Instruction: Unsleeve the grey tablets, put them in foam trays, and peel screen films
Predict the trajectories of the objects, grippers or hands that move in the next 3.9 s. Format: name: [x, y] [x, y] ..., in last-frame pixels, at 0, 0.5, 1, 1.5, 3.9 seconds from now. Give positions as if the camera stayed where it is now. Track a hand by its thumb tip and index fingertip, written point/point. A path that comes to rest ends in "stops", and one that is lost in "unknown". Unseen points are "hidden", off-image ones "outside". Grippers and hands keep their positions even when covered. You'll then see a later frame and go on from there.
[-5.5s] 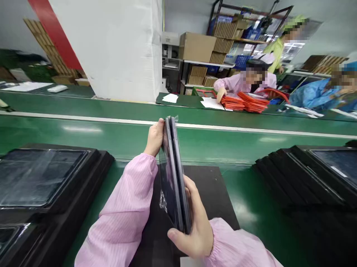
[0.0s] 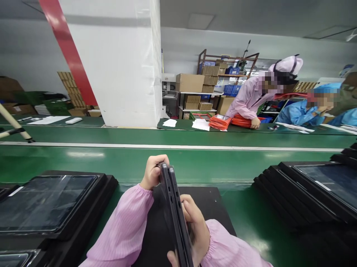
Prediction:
grey tablet: [172, 217] [172, 203] [148, 220] [163, 230] [152, 230]
grey tablet: [180, 215] [182, 202] hidden hidden hidden
clear plastic sleeve: [168, 217] [168, 203] [148, 218] [163, 228] [153, 229]
left hand: [159, 168]/[165, 171] [162, 158]/[168, 166] [168, 164]/[176, 180] [135, 206]/[160, 212] [146, 257]/[142, 240]

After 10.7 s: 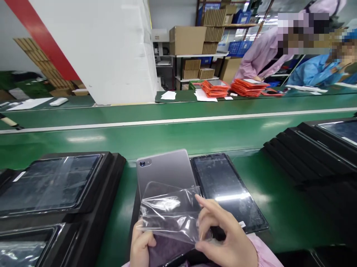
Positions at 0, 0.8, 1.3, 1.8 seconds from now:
grey tablet: [170, 208] [172, 205] [174, 207] [179, 211]
clear plastic sleeve: [170, 221] [172, 217] [173, 215] [179, 209]
left hand: [152, 237]/[151, 228] [154, 235]/[156, 222] [154, 237]/[156, 213] [155, 234]/[160, 209]

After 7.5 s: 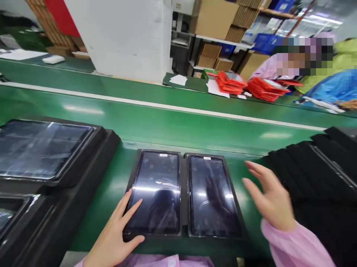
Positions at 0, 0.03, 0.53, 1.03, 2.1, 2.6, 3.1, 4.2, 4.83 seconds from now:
clear screen film with white label: [156, 191] [156, 191] [156, 191] [150, 185] hidden hidden [160, 191] [174, 190] [178, 187]
left hand: [136, 225]/[141, 199] [136, 225]/[141, 200] [135, 228]/[136, 207] [119, 211]/[117, 216] unknown
right hand: [228, 179]/[229, 163] [228, 179]/[229, 163] [182, 161]/[178, 152] [184, 160]/[179, 153] [187, 160]/[181, 154] [185, 160]/[179, 156] [182, 156]/[178, 155] [183, 161]/[185, 163] [184, 160]/[188, 161]

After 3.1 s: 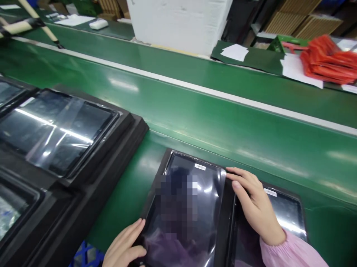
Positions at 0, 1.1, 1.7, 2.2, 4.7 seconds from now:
clear screen film with white label: [185, 214] [207, 229] [216, 232] [221, 241] [186, 226]
left hand: [143, 256]/[146, 250] [154, 251]/[144, 211] [153, 252]/[144, 210] outside/[137, 215] [168, 258]/[182, 240]
right hand: [231, 182]/[222, 176] [233, 192]/[237, 199] [236, 193]/[242, 199] [239, 198]/[250, 202] [302, 211]/[286, 198]

